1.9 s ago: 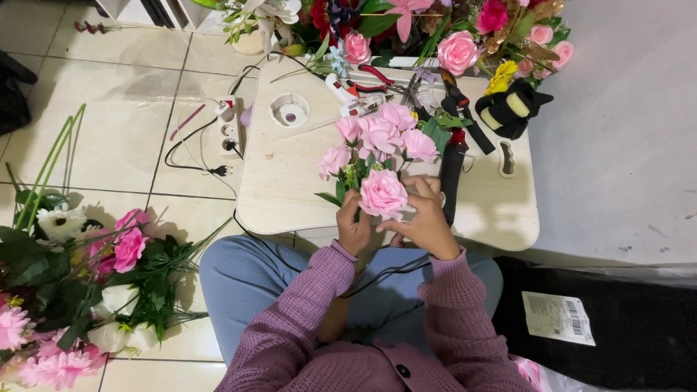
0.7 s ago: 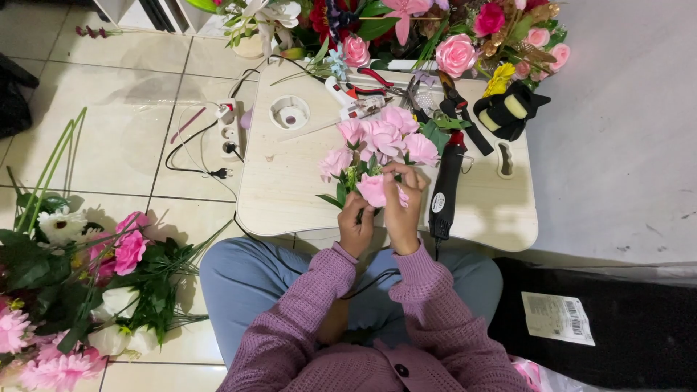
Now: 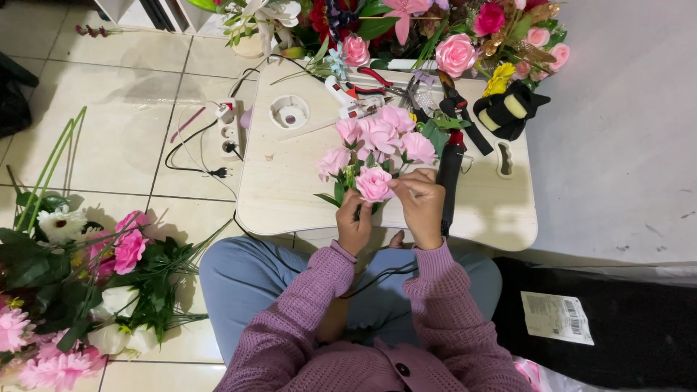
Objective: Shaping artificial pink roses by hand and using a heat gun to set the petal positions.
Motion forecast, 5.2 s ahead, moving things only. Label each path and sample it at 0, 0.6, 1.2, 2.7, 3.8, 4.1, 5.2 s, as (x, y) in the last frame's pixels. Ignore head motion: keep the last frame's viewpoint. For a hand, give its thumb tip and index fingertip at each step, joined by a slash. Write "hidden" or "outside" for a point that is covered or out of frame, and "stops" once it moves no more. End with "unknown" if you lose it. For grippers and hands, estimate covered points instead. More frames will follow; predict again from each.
right hand: (390, 182)/(388, 183) (384, 183)/(382, 179) (365, 193)/(380, 183) (385, 182)/(393, 150) (394, 218)/(404, 158) (376, 197)/(384, 176) (406, 192)/(394, 182)

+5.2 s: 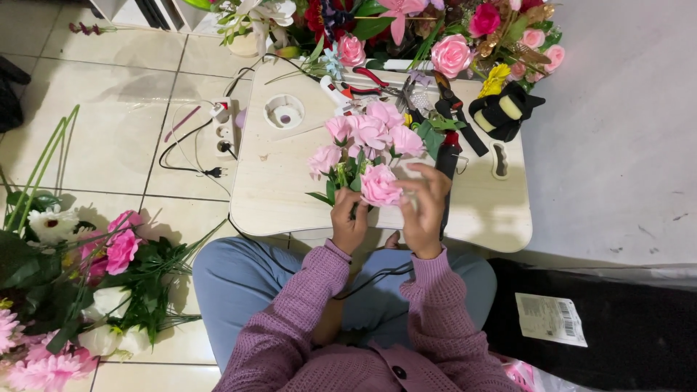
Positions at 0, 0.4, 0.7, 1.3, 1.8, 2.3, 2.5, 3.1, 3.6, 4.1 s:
pink artificial rose bouquet: (365, 158) (367, 159) (366, 163) (375, 177) (376, 180) (371, 201) (373, 197) (377, 191) (371, 195) (370, 186)
left hand: (365, 198)/(369, 200) (370, 201)/(367, 204) (362, 197)/(360, 195) (367, 215)/(356, 202) (363, 237)/(382, 239) (351, 248)/(354, 247) (352, 246)/(355, 243) (358, 236)/(363, 237) (344, 235)/(353, 230) (346, 231)/(353, 227)
right hand: (403, 191)/(390, 181) (394, 172)/(405, 166) (398, 181)/(395, 177) (410, 208)/(408, 201) (404, 210)/(413, 185) (392, 246)/(407, 214) (370, 253)/(388, 213) (361, 242)/(379, 206) (366, 238)/(385, 206) (373, 231)/(390, 202)

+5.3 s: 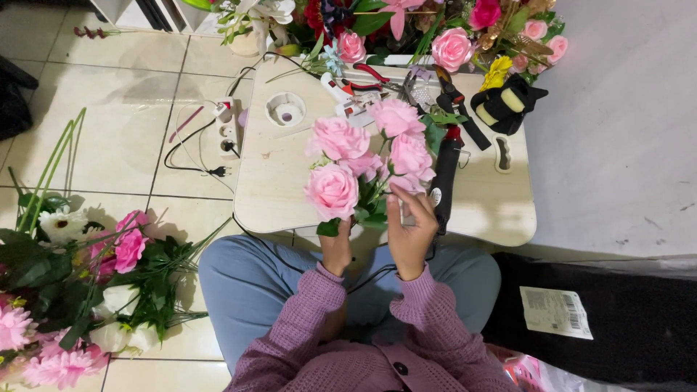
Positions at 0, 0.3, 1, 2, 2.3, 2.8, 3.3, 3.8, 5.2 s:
pink artificial rose bouquet: (367, 168) (378, 162) (363, 157) (354, 152) (354, 150) (352, 151) (351, 152) (351, 152) (360, 152)
black heat gun with red nozzle: (444, 180) (444, 180) (444, 180) (445, 180) (456, 183) (505, 257) (468, 278) (468, 282) (486, 272)
left hand: (348, 216)/(352, 230) (346, 207)/(347, 208) (338, 176)/(307, 146) (380, 168)/(381, 150) (378, 166)/(379, 149) (370, 172)/(376, 152) (368, 174)/(374, 156) (372, 174)/(375, 151) (404, 178)/(404, 136)
right hand: (389, 197)/(390, 184) (395, 184)/(393, 176) (376, 167)/(378, 160) (423, 178)/(462, 170) (446, 187)/(462, 175) (514, 308)/(503, 227) (491, 350)/(473, 237) (477, 326)/(465, 245) (498, 303)/(474, 230)

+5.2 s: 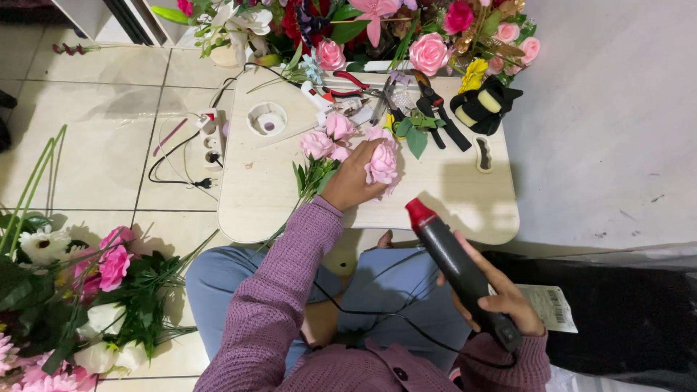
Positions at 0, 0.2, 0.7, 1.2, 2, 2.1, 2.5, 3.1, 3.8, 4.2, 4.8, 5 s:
black heat gun with red nozzle: (460, 270) (468, 262) (475, 270) (462, 265) (461, 262) (462, 258) (462, 262) (464, 273) (464, 266) (462, 263) (459, 259) (458, 266)
left hand: (387, 181)/(385, 140) (374, 180)/(391, 153) (386, 184)/(392, 152) (382, 192)/(392, 150) (383, 173)/(391, 151) (385, 171)/(392, 158) (385, 178)/(385, 138) (381, 175)/(378, 134) (380, 164)/(381, 148) (375, 166)/(381, 164) (385, 184)/(385, 144) (380, 174)/(382, 160)
right hand: (479, 301)/(456, 230) (486, 286)/(460, 220) (503, 295)/(466, 237) (485, 285)/(456, 238) (487, 282)/(455, 232) (484, 274)/(462, 226) (484, 279)/(459, 230) (491, 293)/(459, 244) (485, 286)/(463, 238) (483, 279)/(460, 232) (479, 276)/(458, 227) (480, 286)/(454, 235)

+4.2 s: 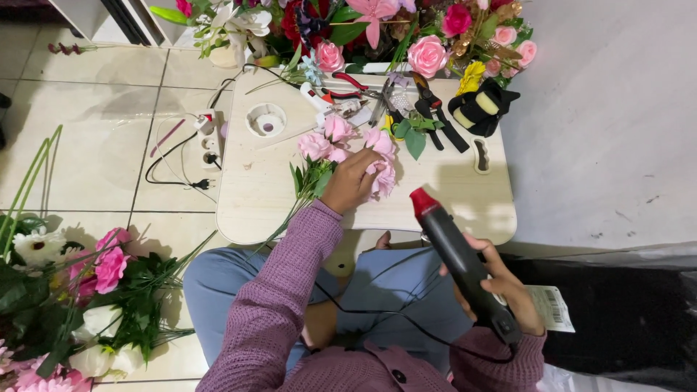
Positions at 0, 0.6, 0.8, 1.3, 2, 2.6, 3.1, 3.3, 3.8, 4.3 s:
left hand: (375, 167)/(381, 164) (385, 184)/(385, 144) (379, 174)/(382, 160) (377, 173)/(381, 166) (377, 185)/(378, 141) (383, 165)/(385, 144) (371, 159)/(381, 137) (372, 173)/(379, 136) (359, 178)/(381, 137) (380, 172)/(379, 138)
right hand: (483, 279)/(460, 232) (479, 276)/(458, 228) (480, 286)/(454, 235) (489, 287)/(457, 236) (481, 289)/(452, 240) (481, 285)/(455, 237) (477, 288)/(456, 238) (483, 286)/(462, 236) (492, 295)/(470, 244) (490, 298)/(464, 247)

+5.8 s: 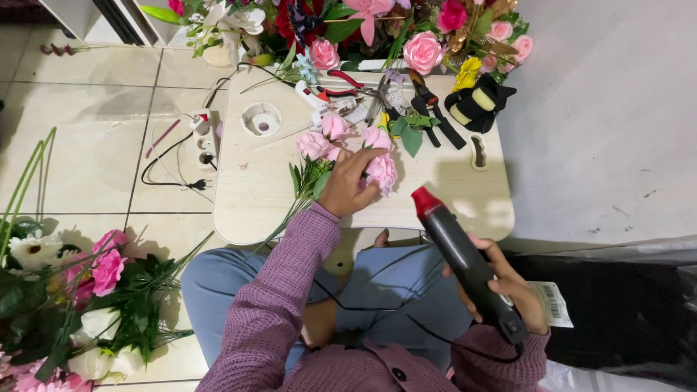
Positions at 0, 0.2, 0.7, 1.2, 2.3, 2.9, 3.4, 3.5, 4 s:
black heat gun with red nozzle: (466, 262) (465, 267) (465, 273) (464, 273) (464, 270) (464, 272) (464, 271) (461, 270) (473, 276)
right hand: (491, 283)/(465, 233) (491, 288)/(460, 238) (488, 292)/(462, 243) (486, 292)/(460, 244) (485, 294)/(469, 240) (485, 295)/(464, 240) (483, 291)/(466, 238) (477, 293)/(467, 239) (503, 341)/(478, 242)

